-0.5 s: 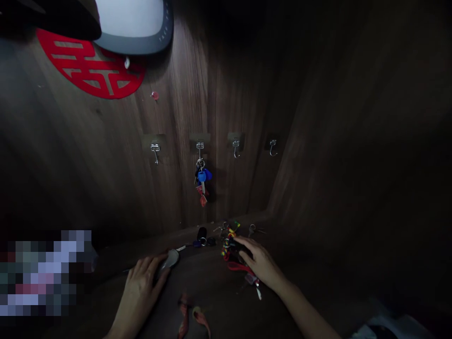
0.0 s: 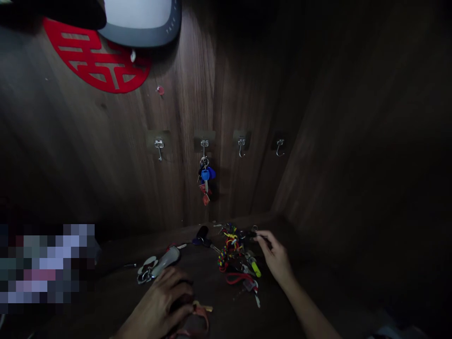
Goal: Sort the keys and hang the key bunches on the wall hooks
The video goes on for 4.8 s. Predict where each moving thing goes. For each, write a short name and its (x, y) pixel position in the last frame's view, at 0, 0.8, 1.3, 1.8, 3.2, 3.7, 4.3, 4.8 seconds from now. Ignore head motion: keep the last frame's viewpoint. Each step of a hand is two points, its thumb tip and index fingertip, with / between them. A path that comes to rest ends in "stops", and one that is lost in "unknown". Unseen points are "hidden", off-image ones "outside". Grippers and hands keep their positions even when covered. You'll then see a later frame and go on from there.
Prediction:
orange-brown fabric strap: (198, 315) (177, 285) stops
keys with black fob: (247, 235) (266, 240) hidden hidden (278, 248) stops
keys on black strap: hidden hidden hidden hidden hidden (240, 264) (247, 238) (282, 172)
left hand: (192, 307)/(195, 301) (173, 269)/(173, 266) (171, 268)/(173, 265) (170, 269)/(173, 265) (170, 266)/(174, 264) (170, 266)/(173, 264) (172, 267)/(175, 264) (175, 274)/(179, 265)
right hand: (258, 237)/(254, 236) (279, 236)/(275, 237) (261, 240)/(256, 227) (263, 243)/(259, 244) (239, 258)/(239, 260) (232, 268)/(232, 264) (250, 236)/(247, 233) (284, 160)/(283, 162)

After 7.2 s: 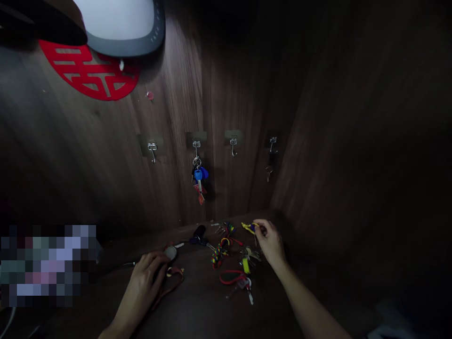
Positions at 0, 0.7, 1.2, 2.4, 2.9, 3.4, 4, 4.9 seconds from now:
keys on red cord loop: (237, 281) (237, 281) (241, 282) (231, 246) (228, 242) (226, 244) (274, 190) (277, 159)
keys on yellow cord with blue fob: (251, 229) (240, 230) (246, 230) stops
left hand: (168, 265)/(172, 263) (189, 255)/(195, 255) (229, 268)/(232, 272) (223, 247)/(237, 247) (227, 252)/(219, 236) (225, 250)/(219, 240) (220, 248)/(217, 242) (221, 249)/(219, 245)
right hand: (256, 225)/(252, 224) (243, 236)/(237, 238) (243, 237)/(236, 238) (240, 232)/(232, 223) (247, 225)/(247, 226) (236, 237)/(235, 241) (282, 182)/(276, 176) (274, 153)/(279, 147)

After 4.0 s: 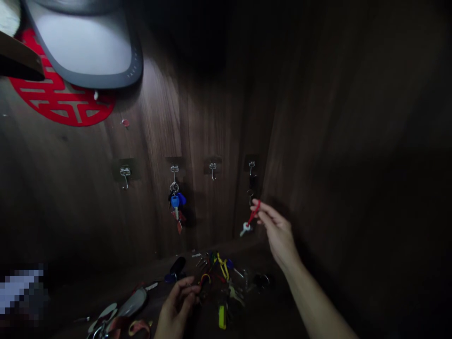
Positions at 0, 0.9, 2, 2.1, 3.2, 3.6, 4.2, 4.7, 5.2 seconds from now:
keys on red cord loop: (251, 218) (254, 184) (250, 194) stops
keys on yellow cord with blue fob: (225, 267) (225, 267) (225, 267) (225, 267) (234, 277) (219, 289) (209, 282) (206, 286) (216, 288)
left hand: (193, 292)/(193, 281) (195, 292)/(196, 284) (191, 292)/(191, 285) (189, 294)/(191, 285) (194, 304)/(202, 294) (206, 300)/(208, 279) (208, 296)/(213, 291) (199, 290)/(213, 290) (207, 303)/(210, 295)
right hand: (258, 210)/(253, 202) (251, 178)/(256, 171) (248, 240)/(244, 236) (245, 251)/(241, 249) (234, 270)/(235, 278) (224, 279)/(224, 285) (221, 280)/(212, 266) (219, 281)/(218, 280) (230, 276)/(227, 261)

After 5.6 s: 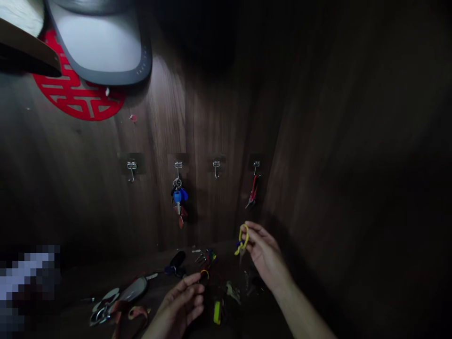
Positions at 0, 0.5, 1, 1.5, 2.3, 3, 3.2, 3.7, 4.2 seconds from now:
keys on yellow cord with blue fob: (242, 241) (264, 192) (256, 187) stops
keys on multicolored braided cord: (206, 273) (206, 273) (206, 273) (206, 273) (206, 273) (206, 273) (201, 279) (176, 263) (185, 275)
left hand: (196, 289)/(198, 276) (193, 286)/(196, 280) (192, 285)/(196, 278) (193, 283)/(196, 277) (193, 293)/(194, 278) (175, 290)/(188, 273) (182, 295)/(197, 286) (162, 286)/(173, 270) (170, 293)/(180, 301)
right hand: (248, 231)/(247, 224) (264, 185)/(267, 177) (254, 180)/(257, 172) (261, 196)/(260, 188) (217, 276)/(205, 272) (235, 264)/(226, 266) (222, 279)/(213, 281) (221, 287)/(218, 294) (238, 268)/(233, 269)

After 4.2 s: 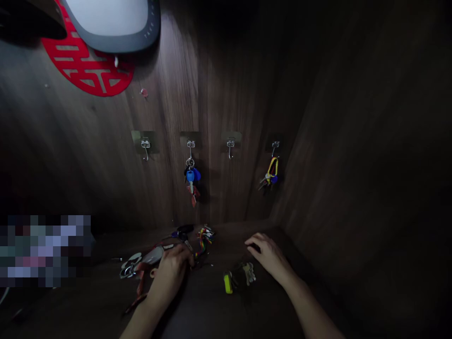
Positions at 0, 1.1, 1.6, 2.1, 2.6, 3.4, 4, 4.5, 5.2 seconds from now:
keys on multicolored braided cord: (200, 246) (218, 247) (231, 233) (236, 224) (246, 207) (280, 151) (279, 178) (273, 186) (270, 185)
left hand: (185, 261)/(194, 268) (206, 254)/(212, 262) (204, 256)/(214, 253) (209, 272)/(210, 246) (205, 261)/(207, 245) (207, 261)/(210, 255) (209, 261)/(211, 255) (209, 260)/(211, 254) (186, 240)/(183, 238)
right hand: (250, 246)/(244, 247) (226, 246)/(222, 243) (238, 234)/(236, 230) (244, 222)/(240, 215) (250, 205)/(246, 198) (279, 148)/(282, 145) (281, 168)/(281, 167) (271, 199)/(273, 194) (247, 235)/(242, 233)

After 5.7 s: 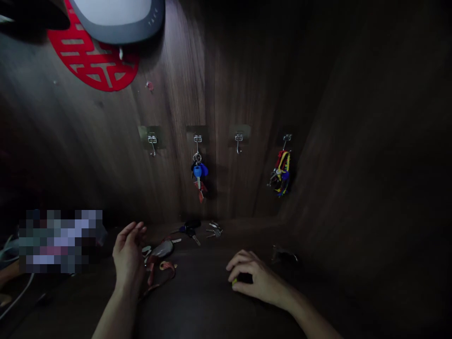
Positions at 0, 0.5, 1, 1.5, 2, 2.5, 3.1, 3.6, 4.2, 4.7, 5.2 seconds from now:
orange-brown fabric strap: (160, 277) (160, 277) (186, 277) (207, 277) (206, 280) (209, 280) (217, 281) stops
keys with neon yellow tag: (239, 280) (246, 269) (253, 260) (258, 252) stops
small keys on short red string: hidden hidden hidden hidden hidden (188, 246) (220, 256) (242, 246) (289, 157) (288, 159) (277, 168)
grey fob with carabiner and keys: (159, 250) (159, 250) (159, 250) (159, 250) (128, 264) (137, 264) stops
left hand: (138, 228)/(135, 224) (157, 259)/(163, 250) (186, 241)/(185, 250) (195, 246)/(200, 245) (162, 251)/(172, 243) (194, 243)/(196, 233) (219, 256)/(217, 245) (210, 250)/(209, 246) stops
right hand: (231, 288)/(230, 287) (246, 246)/(242, 250) (240, 248)/(234, 249) (222, 272)/(219, 275) (224, 271)/(222, 275) (229, 276)/(216, 263) (221, 264)/(218, 267) (243, 235)/(243, 244) (292, 145)/(292, 151) (290, 148)/(291, 153) (284, 178)/(283, 171)

